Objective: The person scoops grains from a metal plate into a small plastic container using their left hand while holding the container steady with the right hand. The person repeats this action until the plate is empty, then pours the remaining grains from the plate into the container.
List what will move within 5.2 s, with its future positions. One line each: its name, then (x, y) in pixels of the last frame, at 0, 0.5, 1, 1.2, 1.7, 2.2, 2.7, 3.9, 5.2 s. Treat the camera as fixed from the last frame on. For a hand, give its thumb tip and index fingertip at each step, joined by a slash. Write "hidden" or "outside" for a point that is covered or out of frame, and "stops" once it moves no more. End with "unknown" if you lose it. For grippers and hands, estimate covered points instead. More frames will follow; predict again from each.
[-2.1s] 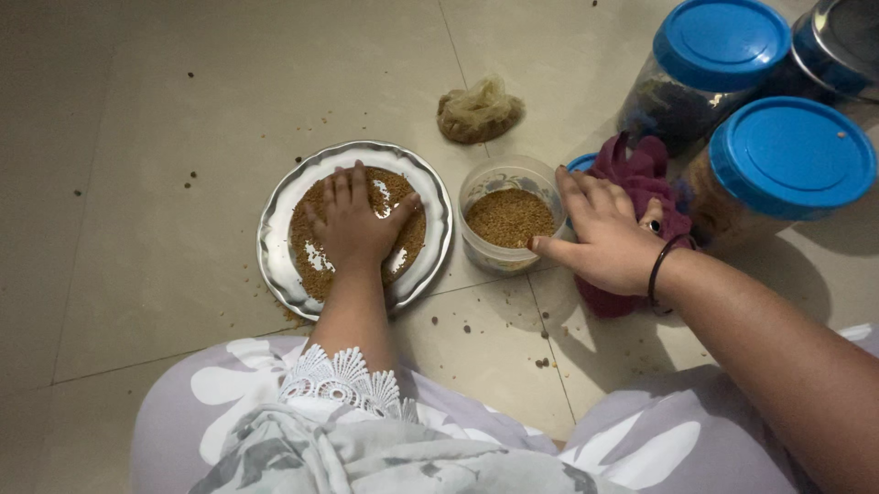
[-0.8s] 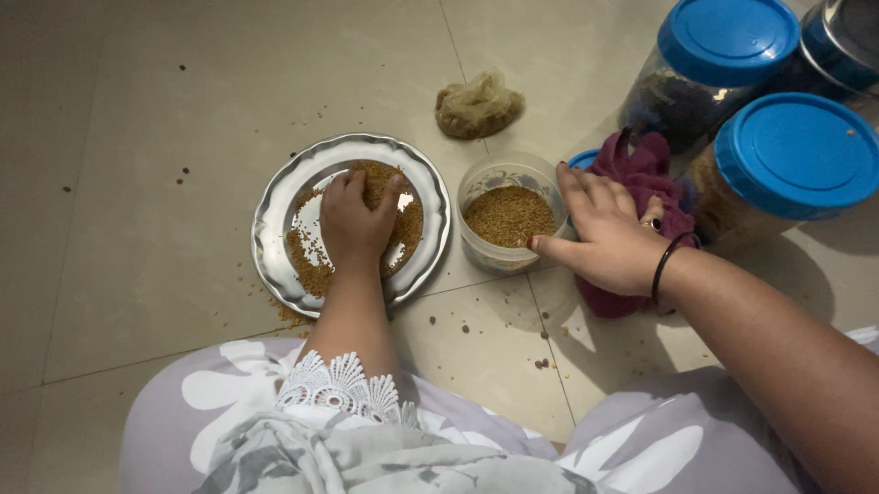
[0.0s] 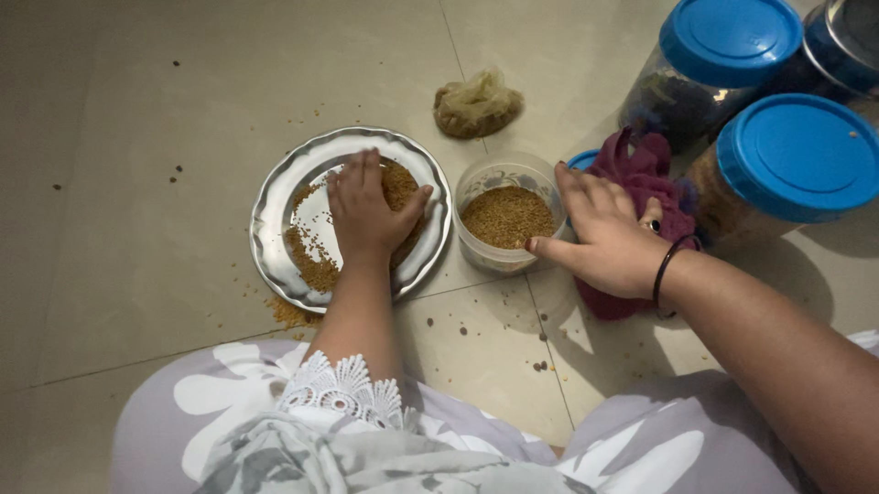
golden-brown grains: (365, 222) (375, 222) (370, 228) (373, 227) (376, 233) (377, 233) (375, 240) (379, 229) (516, 189)
left hand: (431, 188)/(376, 154) (438, 193)/(413, 176) (379, 190)/(372, 175) (384, 173)/(349, 165) (371, 199)/(310, 231) (407, 215)/(320, 223) (435, 213)/(331, 201) (398, 191)/(388, 208) (546, 139)/(536, 157)

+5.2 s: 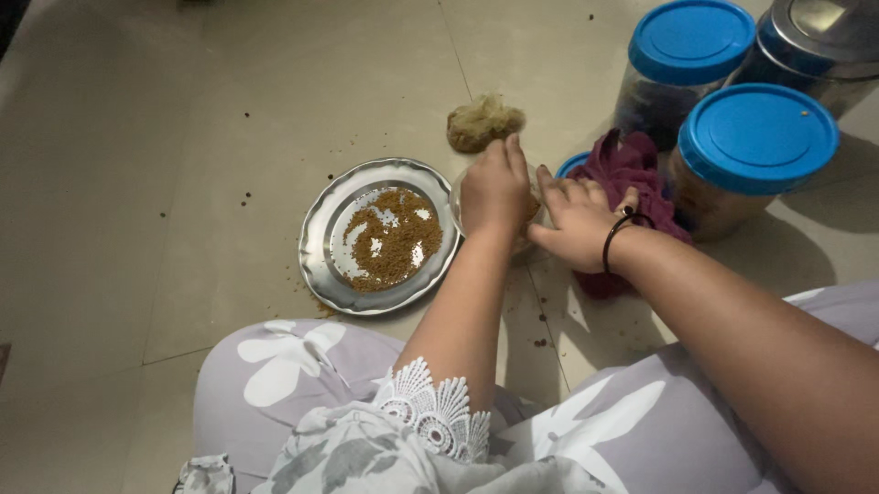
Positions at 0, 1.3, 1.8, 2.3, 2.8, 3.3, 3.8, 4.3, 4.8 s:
golden-brown grains: (497, 185) (385, 246) (381, 236) (377, 235) (380, 235) (380, 235) (402, 190) (494, 191) (491, 193)
left hand: (516, 139)/(514, 156) (514, 168)/(502, 166) (410, 214)/(347, 217) (413, 207)/(379, 189) (395, 205)/(387, 211) (388, 200)/(388, 223) (406, 147)/(424, 175) (518, 152)/(515, 169) (514, 155)/(507, 171)

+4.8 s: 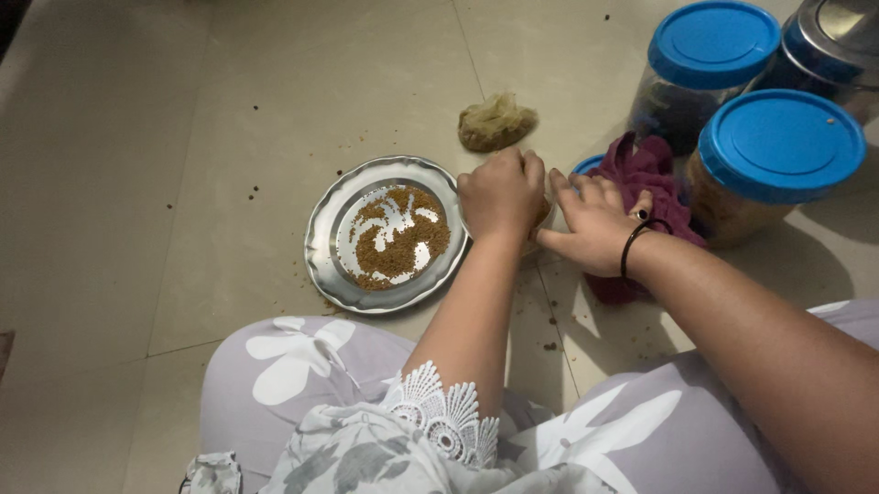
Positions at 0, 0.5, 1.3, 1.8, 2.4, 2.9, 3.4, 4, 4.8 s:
golden-brown grains: (503, 192) (393, 243) (385, 234) (379, 227) (381, 228) (385, 223) (516, 185) (511, 188) (370, 239)
left hand: (528, 153)/(519, 170) (524, 145)/(516, 152) (438, 214)/(393, 189) (409, 197)/(395, 188) (403, 192)/(396, 214) (391, 184)/(404, 205) (546, 134)/(542, 145) (533, 144)/(527, 164) (477, 197)/(430, 178)

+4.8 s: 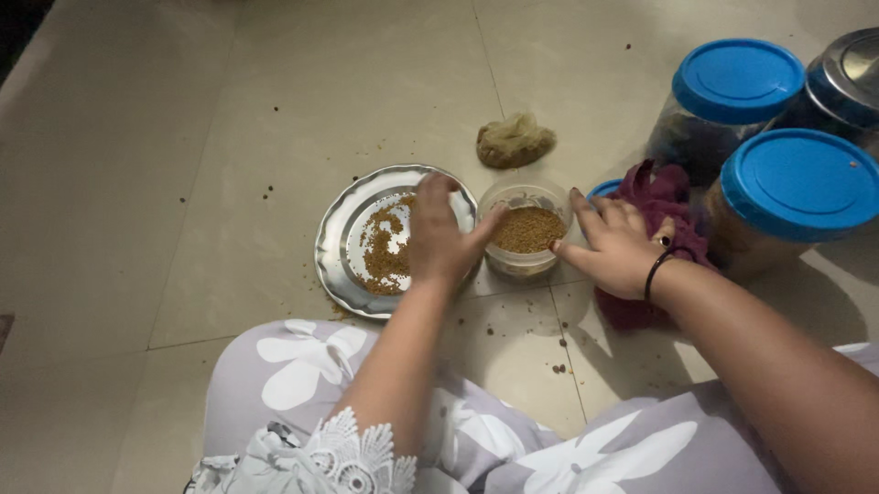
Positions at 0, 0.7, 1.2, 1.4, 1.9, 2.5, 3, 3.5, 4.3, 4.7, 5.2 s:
golden-brown grains: (389, 247) (403, 243) (402, 240) (403, 241) (400, 241) (518, 205) (520, 210) (519, 211) (400, 236) (395, 231) (420, 226)
left hand: (499, 212)/(452, 189) (450, 227)/(397, 204) (421, 220)/(413, 214) (430, 217)/(418, 227) (410, 201)/(412, 229) (554, 172)/(539, 195) (549, 175)/(534, 196) (555, 175)/(532, 203) (425, 214)/(360, 216) (411, 186)/(354, 184) (439, 197)/(436, 187)

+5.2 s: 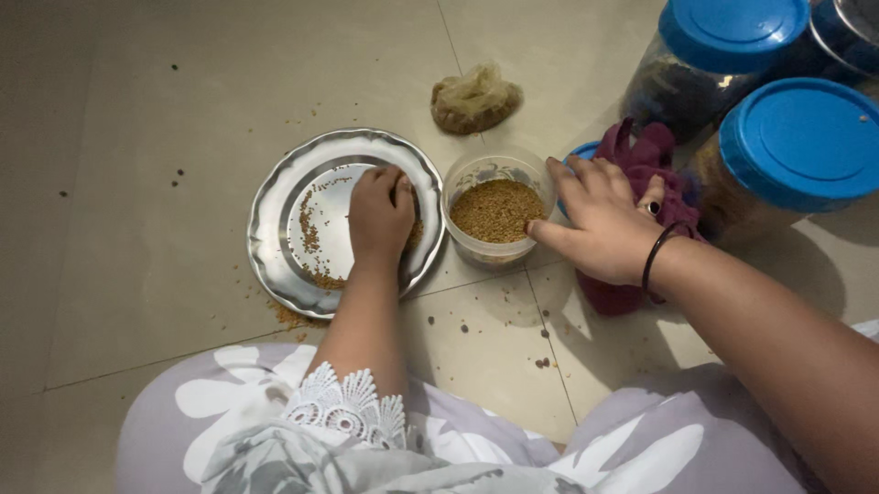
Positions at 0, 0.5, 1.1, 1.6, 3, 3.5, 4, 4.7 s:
golden-brown grains: (385, 217) (406, 234) (389, 229) (388, 248) (401, 252) (398, 250) (393, 246) (402, 249)
left hand: (404, 181)/(400, 170) (429, 210)/(423, 217) (414, 199)/(404, 183) (374, 192)/(327, 189) (399, 228)/(325, 265) (357, 208)/(295, 242) (375, 166)/(342, 172) (428, 229)/(422, 236)
right hand: (534, 233)/(557, 162) (535, 234)/(558, 167) (530, 233)/(554, 168) (531, 233)/(556, 169) (537, 232)/(563, 175) (535, 233)/(560, 173) (531, 234)/(555, 172) (537, 236)/(561, 182)

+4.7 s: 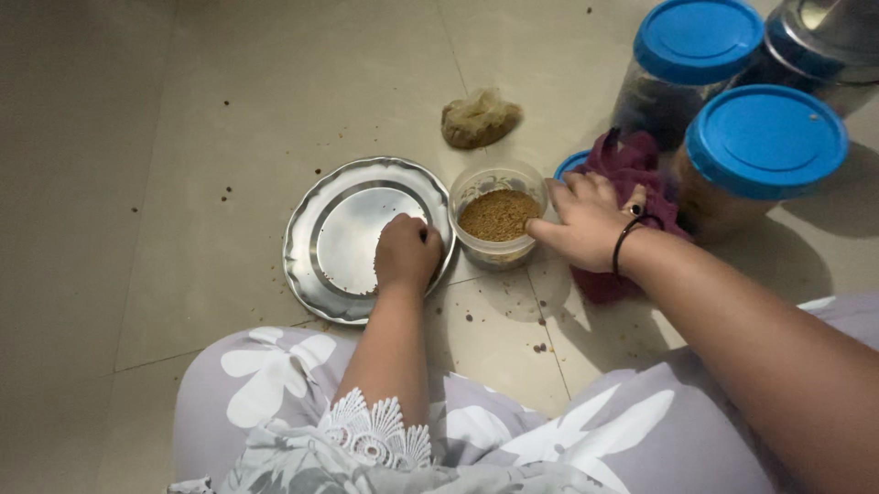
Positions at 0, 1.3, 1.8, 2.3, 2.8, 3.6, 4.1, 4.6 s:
golden-brown grains: (409, 247) (395, 229) (392, 235) (384, 235) (495, 177) (492, 196) (394, 238) (399, 232)
left hand: (432, 228)/(427, 236) (415, 202)/(406, 203) (414, 198)/(402, 217) (390, 187)/(393, 224) (519, 128)/(521, 164) (519, 145)/(509, 177) (401, 181)/(354, 186) (406, 200)/(354, 197)

